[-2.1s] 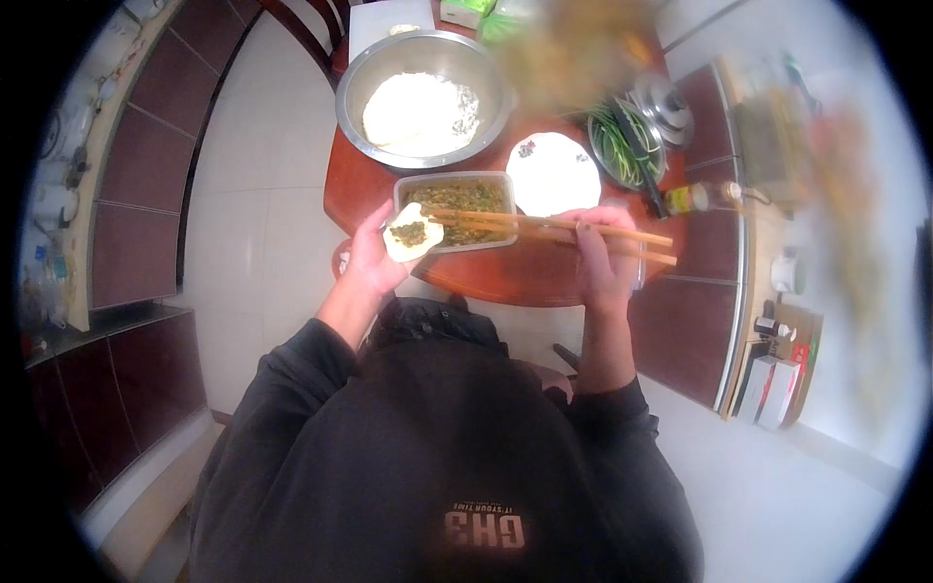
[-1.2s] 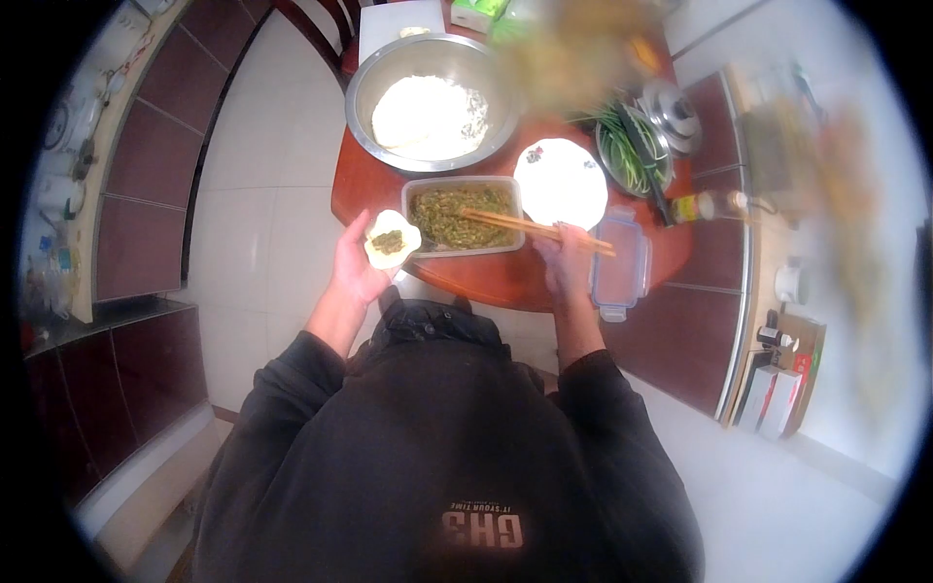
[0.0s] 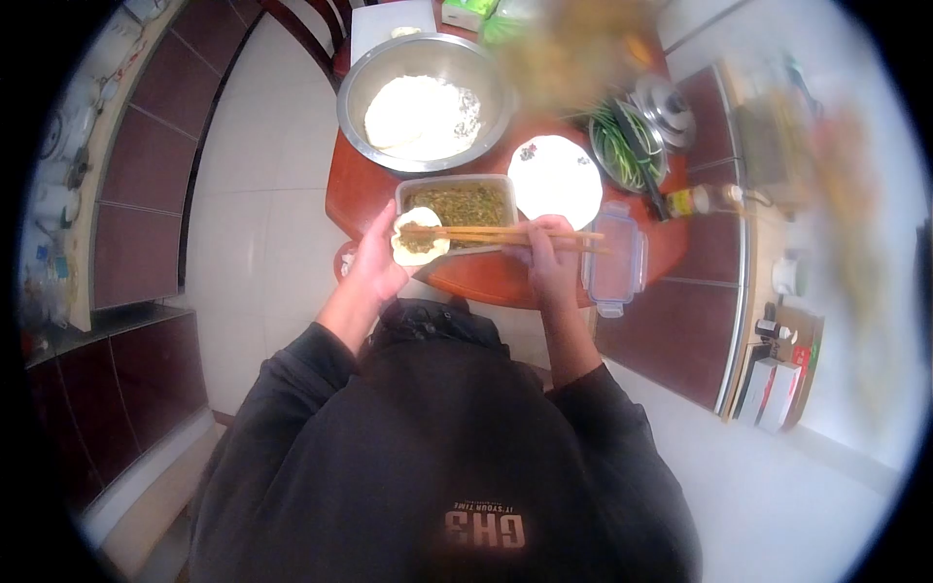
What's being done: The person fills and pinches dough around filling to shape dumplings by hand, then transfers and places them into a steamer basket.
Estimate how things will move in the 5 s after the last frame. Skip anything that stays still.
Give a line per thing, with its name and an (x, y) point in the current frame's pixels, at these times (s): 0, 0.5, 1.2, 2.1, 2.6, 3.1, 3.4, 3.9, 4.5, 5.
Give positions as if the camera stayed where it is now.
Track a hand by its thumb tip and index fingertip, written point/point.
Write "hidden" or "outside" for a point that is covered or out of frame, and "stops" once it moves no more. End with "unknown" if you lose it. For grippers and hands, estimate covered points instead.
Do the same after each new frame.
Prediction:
pair of wooden chopsticks: (506, 236) (544, 228) (529, 229) (541, 231) (531, 232) (524, 245) (509, 239) (525, 227) (532, 220) (532, 220)
filled dough dumpling: (418, 238) (377, 253) (378, 254) (388, 249) (404, 242) (408, 235) (410, 236) (408, 238) (442, 241) (446, 248)
left hand: (389, 203)/(429, 210) (345, 223)/(379, 223) (342, 226)/(378, 227) (355, 221)/(390, 223) (373, 212)/(408, 215) (378, 207)/(416, 210) (379, 203)/(421, 207) (377, 207)/(414, 209) (435, 229)/(442, 210) (450, 240)/(451, 224)
right hand: (534, 226)/(535, 223) (550, 224)/(552, 224) (552, 221)/(550, 221) (566, 226)/(565, 223) (562, 226)/(557, 222) (561, 236)/(558, 232) (545, 236)/(543, 229) (564, 227)/(561, 223) (501, 252)/(491, 253) (472, 253)/(469, 252)

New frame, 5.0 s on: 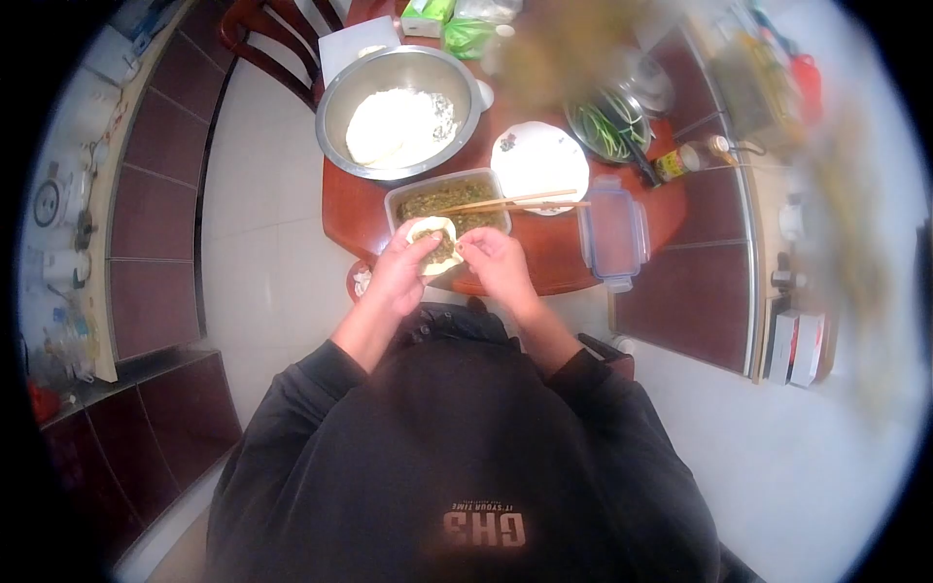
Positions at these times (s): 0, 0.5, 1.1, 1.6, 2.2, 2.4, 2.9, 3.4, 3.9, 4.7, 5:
filled dough dumpling: (434, 245) (437, 252) (441, 259) (442, 260) (441, 264) (444, 266) (439, 267) (440, 268) (437, 252) stops
left hand: (436, 236)/(436, 221) (438, 242)/(438, 227) (444, 248)/(443, 234) (437, 241)/(446, 234) (429, 245)/(431, 238) (436, 247)/(437, 245) (428, 250)/(437, 242) (429, 252)/(432, 235) (427, 238)/(431, 230) (427, 237)/(427, 227) (436, 240)/(436, 232)

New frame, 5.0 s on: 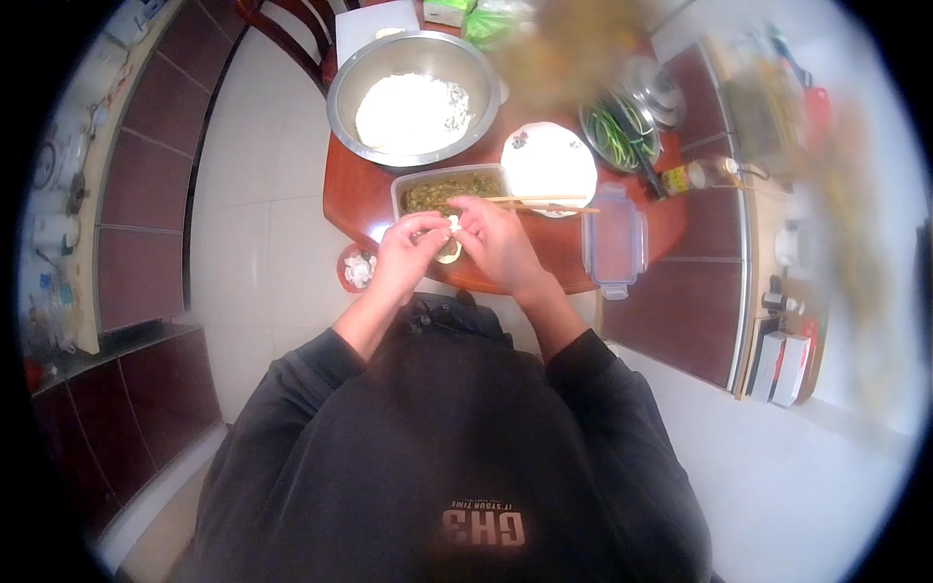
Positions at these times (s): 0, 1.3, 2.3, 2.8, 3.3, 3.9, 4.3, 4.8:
filled dough dumpling: (449, 240) (449, 222) (450, 212) (452, 213) (449, 208) (449, 200) (445, 211) (444, 217)
left hand: (444, 232)/(445, 224) (436, 225)/(431, 216) (442, 219)/(438, 203) (439, 210)/(439, 205) (439, 207)/(435, 199) (439, 198)/(447, 174) (440, 206)/(449, 188) (446, 218)/(454, 196)
right hand: (458, 233)/(459, 226) (469, 222)/(470, 217) (462, 212)/(458, 201) (460, 217)/(454, 205) (462, 208)/(460, 201) (464, 199)/(460, 192) (457, 216)/(454, 209) (459, 213)/(456, 203)

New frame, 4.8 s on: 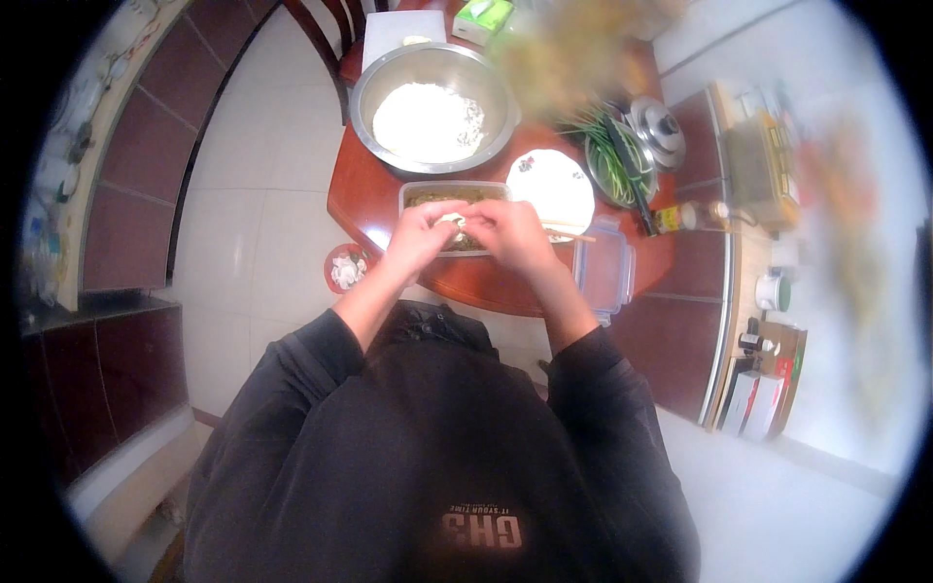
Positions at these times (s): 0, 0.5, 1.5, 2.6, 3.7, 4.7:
filled dough dumpling: (453, 226) (457, 224) (445, 205) (449, 203) (319, 236) (93, 265)
left hand: (454, 228)/(464, 208) (441, 213)/(453, 205) (415, 151)/(469, 164) (413, 158)/(453, 159) (281, 206)/(327, 199) (81, 268)/(88, 249)
right hand: (470, 224)/(467, 215) (479, 233)/(476, 229) (464, 206)/(456, 197) (469, 201)/(467, 193) (331, 223)/(318, 213) (75, 252)/(64, 241)

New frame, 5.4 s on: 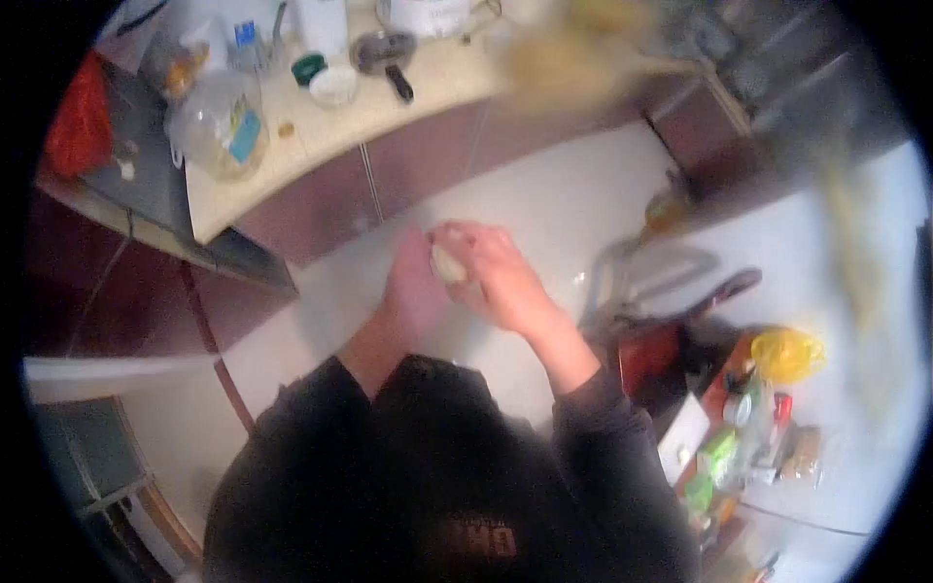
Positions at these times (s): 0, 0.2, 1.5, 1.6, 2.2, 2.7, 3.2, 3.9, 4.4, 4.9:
filled dough dumpling: (448, 262) (429, 198) outside outside outside hidden hidden outside stops
filled dough dumpling: hidden hidden outside outside outside outside outside outside (367, 13) (344, 26)
left hand: (414, 225)/(453, 224) (397, 154)/(436, 158) (355, 83)/(364, 90) (358, 78)/(369, 84) (364, 76)/(372, 85) (362, 80)/(369, 88) (368, 67)/(375, 74) (384, 3)/(392, 0) (354, 20)/(359, 16) (327, 36)/(338, 30)
right hand: (461, 282)/(443, 238) (439, 209)/(416, 169) outside outside outside outside outside outside (379, 3)/outside (353, 13)/(348, 10)

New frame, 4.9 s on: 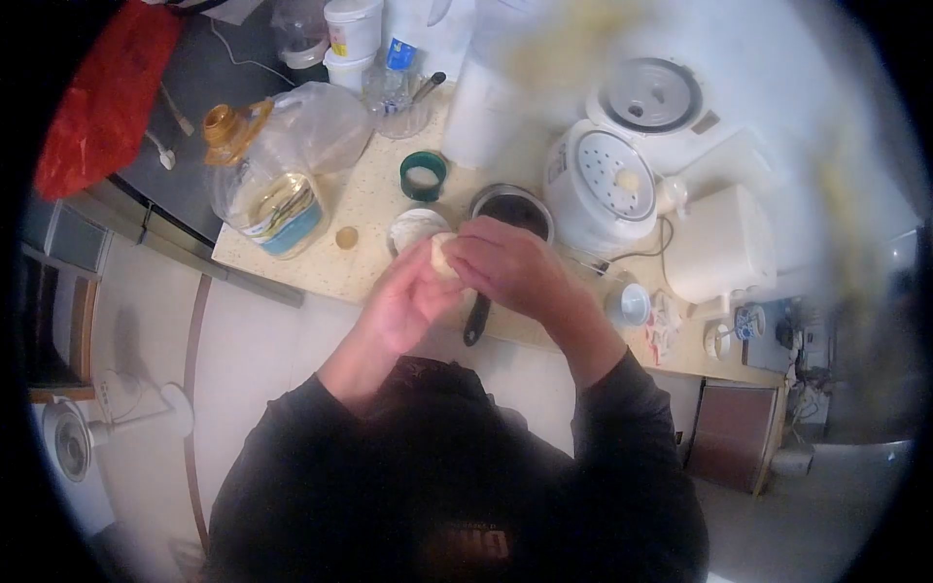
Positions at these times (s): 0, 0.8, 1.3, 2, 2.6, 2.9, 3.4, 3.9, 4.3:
filled dough dumpling: (446, 255) (436, 250) (441, 258) (431, 261) (434, 278) (434, 275) (424, 264) stops
left hand: (417, 249)/(444, 237) (411, 244)/(425, 222) (424, 254)/(436, 234) (405, 224)/(449, 224) (410, 222)/(459, 237) (411, 223)/(458, 243) (394, 230)/(437, 235) (396, 227)/(439, 234) (394, 225)/(433, 239)
right hand: (461, 266)/(456, 257) (477, 256)/(451, 220) (465, 267)/(454, 253) (449, 269)/(441, 250) (453, 289)/(432, 271) (458, 295)/(450, 282) (455, 268)/(442, 244) (442, 279)/(433, 268) (442, 274)/(439, 265)

